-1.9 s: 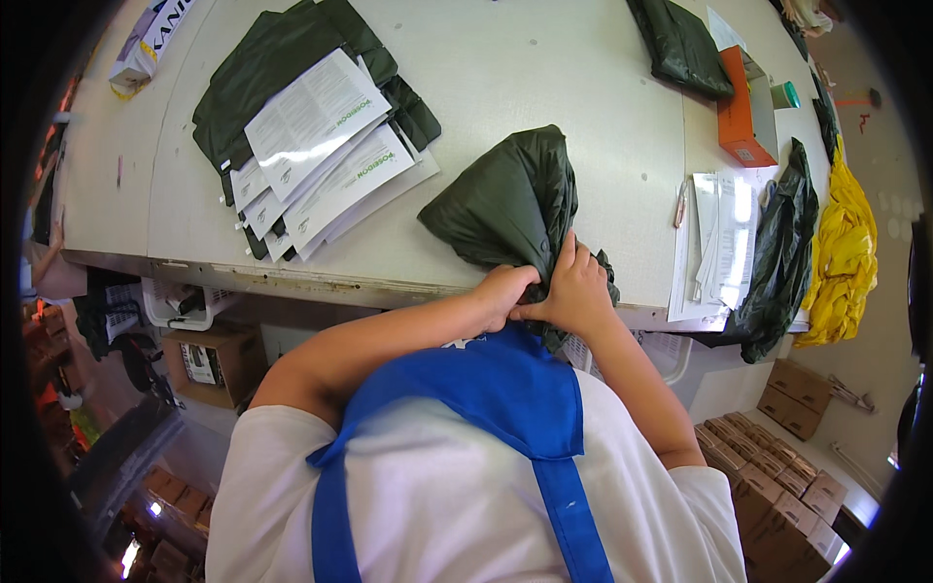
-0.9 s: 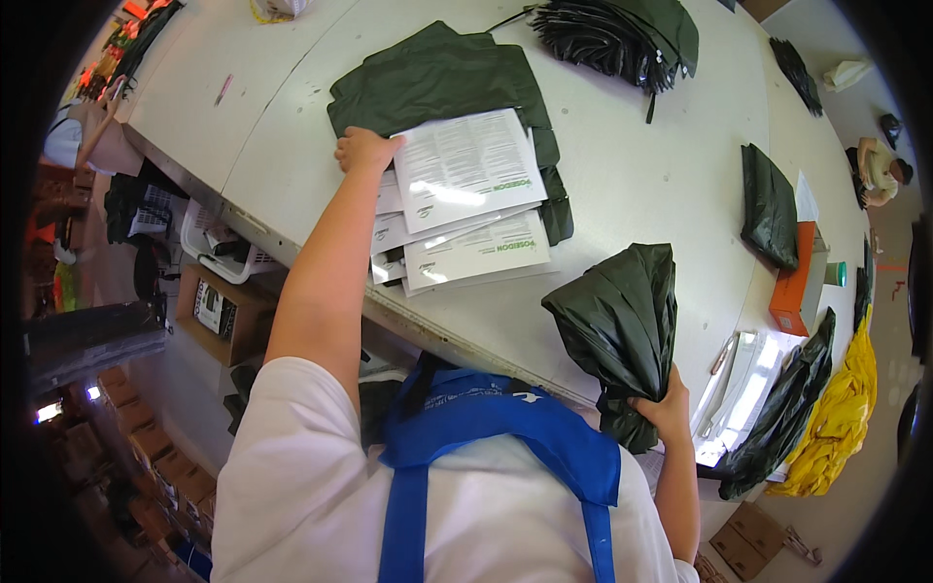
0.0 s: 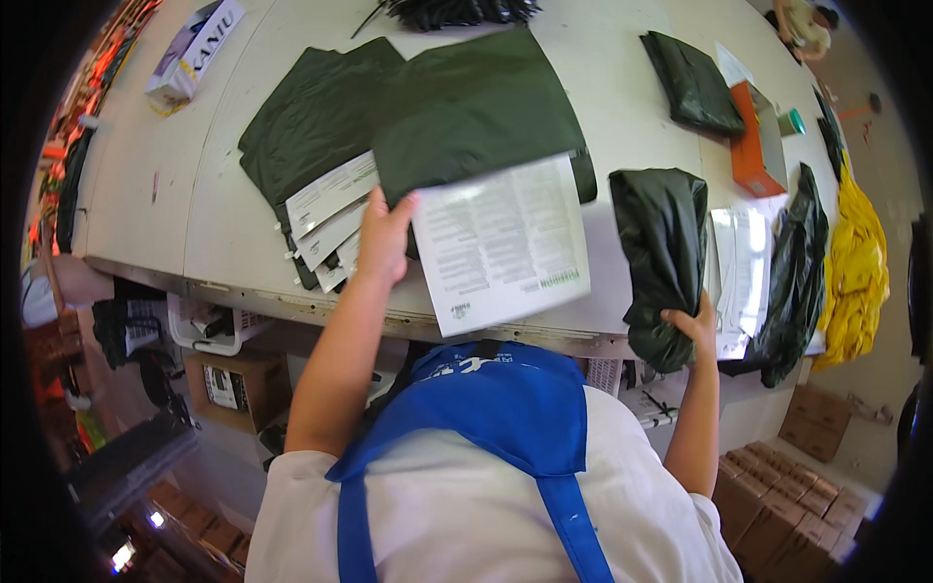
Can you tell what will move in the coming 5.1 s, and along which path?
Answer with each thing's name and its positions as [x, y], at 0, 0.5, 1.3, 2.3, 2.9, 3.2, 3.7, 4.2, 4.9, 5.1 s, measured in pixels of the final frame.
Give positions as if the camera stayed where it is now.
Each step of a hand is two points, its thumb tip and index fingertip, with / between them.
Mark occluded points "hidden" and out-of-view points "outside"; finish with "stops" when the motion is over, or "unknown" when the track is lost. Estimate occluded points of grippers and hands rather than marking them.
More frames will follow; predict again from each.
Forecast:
dark green folded rain garment: [662, 259] [679, 278] [682, 264] [665, 267] [657, 253] [659, 250] [601, 301] [626, 305] [628, 297] [625, 282]
dark green storage pouch: [474, 109] [598, 232] [637, 236] [637, 236] [637, 236] [637, 196] [696, 206] [682, 218] [705, 210] [698, 201]
white printed insert sheet: [499, 245] [561, 322] [556, 321] [555, 286] [560, 272] [573, 272] hidden hidden hidden hidden
left hand: [419, 194]/[411, 176] [521, 293]/[500, 259] [527, 342]/[545, 321] [546, 326]/[557, 285] [568, 310]/[576, 273] [538, 268]/[553, 241] [550, 242]/[595, 229] [623, 268]/[635, 249] [566, 276]/[570, 220] [565, 273]/[579, 229]
right hand: [670, 314]/[681, 286] [681, 319]/[682, 306] [677, 312]/[661, 302] [661, 311]/[644, 291] [654, 299]/[640, 278] [659, 300]/[648, 276] [652, 350]/[653, 308] [623, 331]/[645, 285] [645, 284]/[646, 264] [643, 257]/[641, 236]

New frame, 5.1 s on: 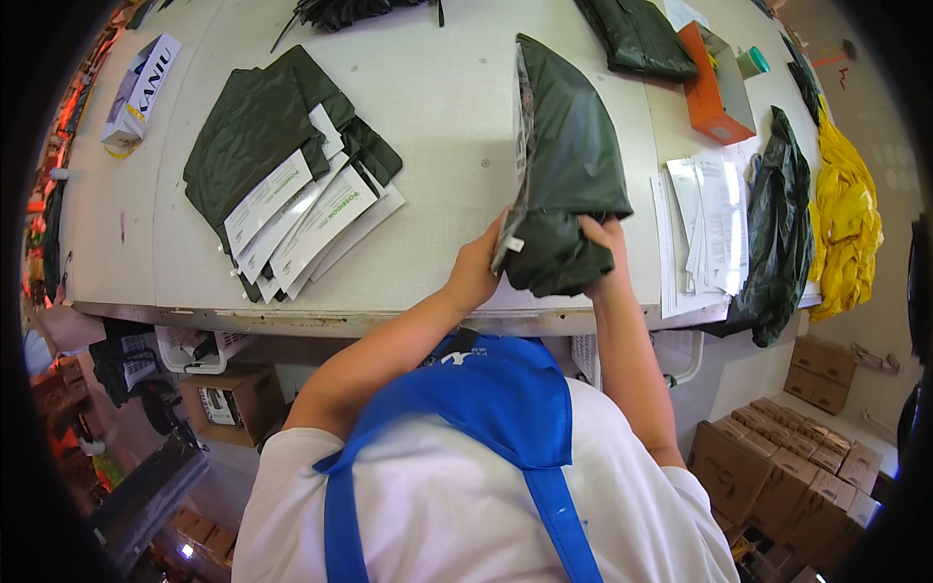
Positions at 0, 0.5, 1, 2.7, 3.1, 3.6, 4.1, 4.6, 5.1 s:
dark green folded rain garment: [558, 251] [519, 241] [532, 259] [467, 216] [493, 245] [525, 241] [550, 235] [516, 243] [540, 262]
dark green storage pouch: [569, 138] [503, 154] [502, 148] [504, 199] [501, 224] [524, 249] [537, 270] [503, 285] [518, 321]
left hand: [496, 249]/[500, 201] [464, 218]/[484, 217] [501, 242]/[493, 206] [447, 202]/[430, 189] [470, 246]/[458, 231] [504, 256]/[514, 250] [522, 234]/[521, 218] [500, 224]/[498, 221] [510, 242]/[528, 255]
right hand: [572, 220]/[573, 197] [566, 214]/[577, 210] [524, 218]/[532, 191] [479, 186]/[497, 141] [505, 225]/[510, 184] [535, 203]/[535, 168] [576, 201]/[589, 161] [521, 196]/[528, 153] [552, 240]/[549, 195]

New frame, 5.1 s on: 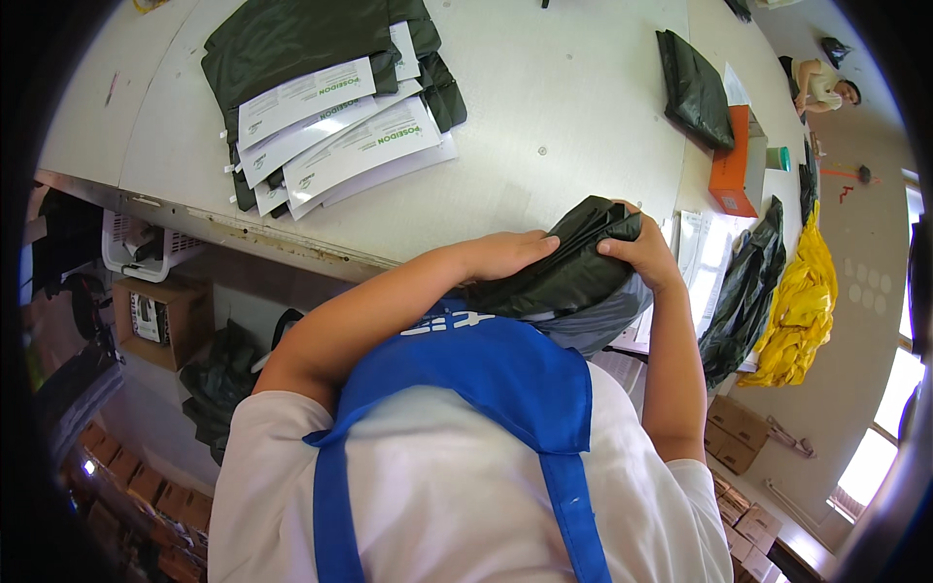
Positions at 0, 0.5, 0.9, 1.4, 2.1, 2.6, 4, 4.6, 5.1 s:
dark green folded rain garment: [571, 262] [580, 271] [583, 275] [574, 257] [545, 268] [556, 274] [587, 204] [559, 196] hidden
dark green storage pouch: [601, 318] [610, 314] [609, 318] [614, 306] [594, 302] [599, 299] [621, 232] [598, 220] [589, 222]
left hand: [554, 236]/[551, 251] [559, 237]/[573, 260] [569, 270]/[570, 272] [552, 236]/[551, 234] [544, 202]/[548, 194] [560, 211]/[559, 209] [538, 242]/[528, 238] [512, 252]/[506, 235] [556, 197]/[547, 193]
right hand: [596, 248]/[599, 206] [630, 272]/[631, 223] [630, 276]/[636, 230] [614, 239]/[613, 198] [576, 222]/[571, 209] [575, 208]/[597, 185] [546, 255]/[546, 230] [524, 247]/[526, 221] [516, 228]/[529, 187]

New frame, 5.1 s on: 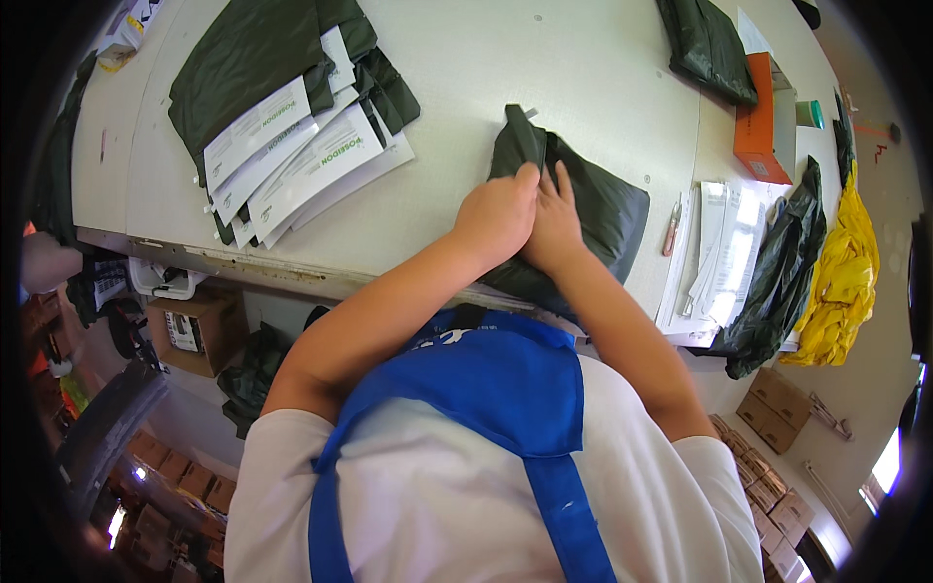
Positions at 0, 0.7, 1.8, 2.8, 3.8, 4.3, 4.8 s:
dark green storage pouch: [580, 211] [594, 214] [589, 214] [566, 211] [652, 426] hidden hidden
left hand: [535, 188]/[524, 185] [569, 200]/[557, 194] [504, 250]/[497, 241] [545, 227]/[534, 162] [605, 464]/[644, 413] [483, 294]/[501, 258] [312, 194]/[291, 157]
right hand: [503, 223]/[513, 176] [541, 218]/[552, 175] [518, 248]/[525, 244] [557, 186]/[582, 149] [667, 470]/[683, 450] [678, 407]/[677, 415] [700, 118]/[699, 124]

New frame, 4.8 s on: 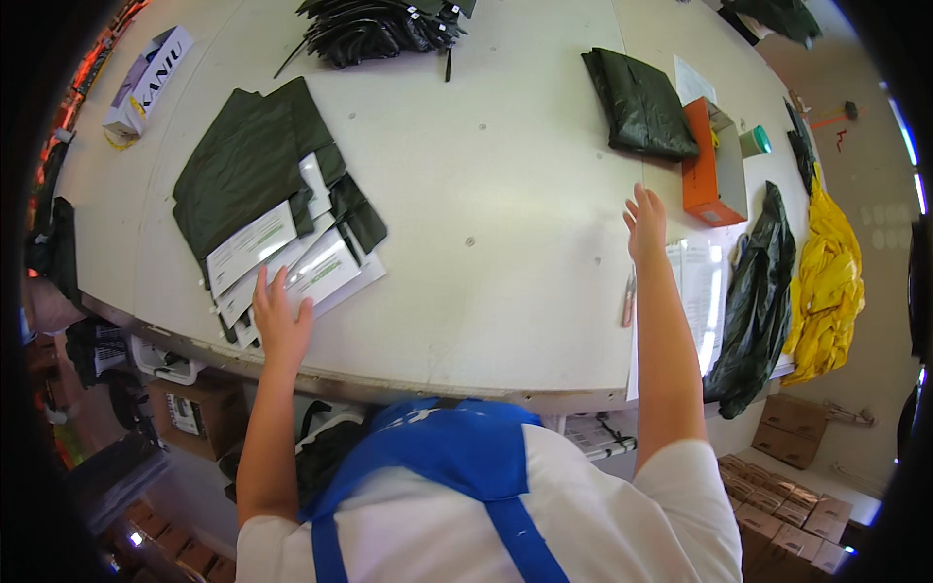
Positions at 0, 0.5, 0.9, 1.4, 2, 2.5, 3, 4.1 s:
dark green folded rain garment: [641, 105] [634, 109] [503, 267] [462, 336] [436, 306] [465, 333] [402, 380] [543, 318]
dark green storage pouch: [236, 168] [236, 168] [236, 168] [236, 168] [236, 168] [236, 168] [236, 168] [387, 214]
left hand: [302, 303]/[281, 269] [355, 282]/[343, 241] [469, 288]/[472, 276] [428, 338]/[447, 332] [483, 349]/[483, 340] [468, 374]/[467, 353] [331, 311]/[327, 283] [335, 305]/[320, 315]
right hand: [640, 188]/[643, 192] [645, 146]/[641, 151] [518, 363]/[510, 363] [536, 335]/[531, 317] [490, 355]/[518, 291] [542, 369]/[543, 308] [530, 411]/[517, 362] [586, 369]/[602, 331]

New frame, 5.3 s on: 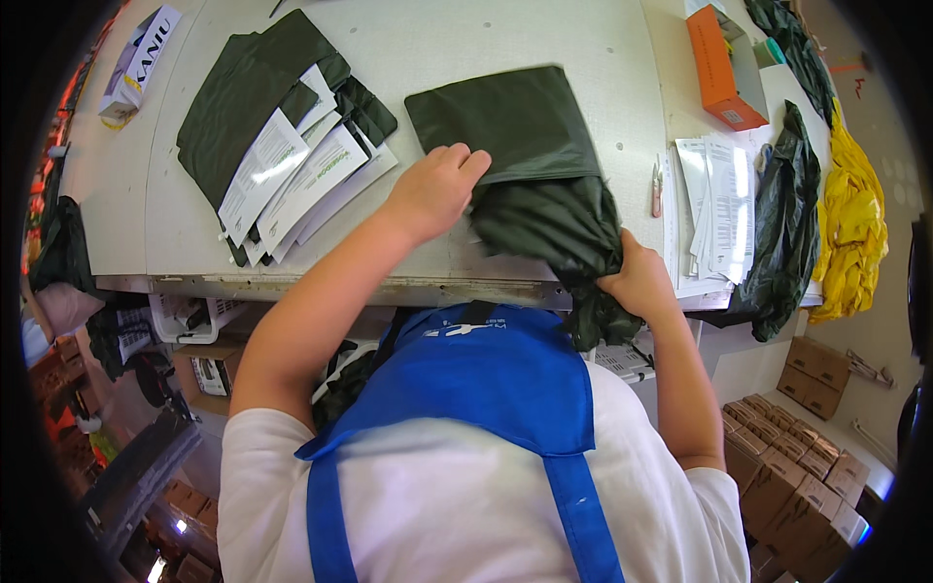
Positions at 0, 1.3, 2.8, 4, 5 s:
dark green folded rain garment: [554, 233] [563, 232] [559, 226] [531, 239] [522, 249]
dark green storage pouch: [503, 128] [552, 103] [570, 109] [523, 136] [500, 129]
left hand: [478, 195]/[487, 176] [483, 227]/[478, 164] [493, 227]/[495, 192] [502, 223]/[481, 172] [562, 176]/[561, 172]
right hand: [603, 281]/[617, 244] [580, 208]/[587, 185] [566, 183]/[577, 166] [554, 195]/[555, 177] [522, 190]/[527, 165]

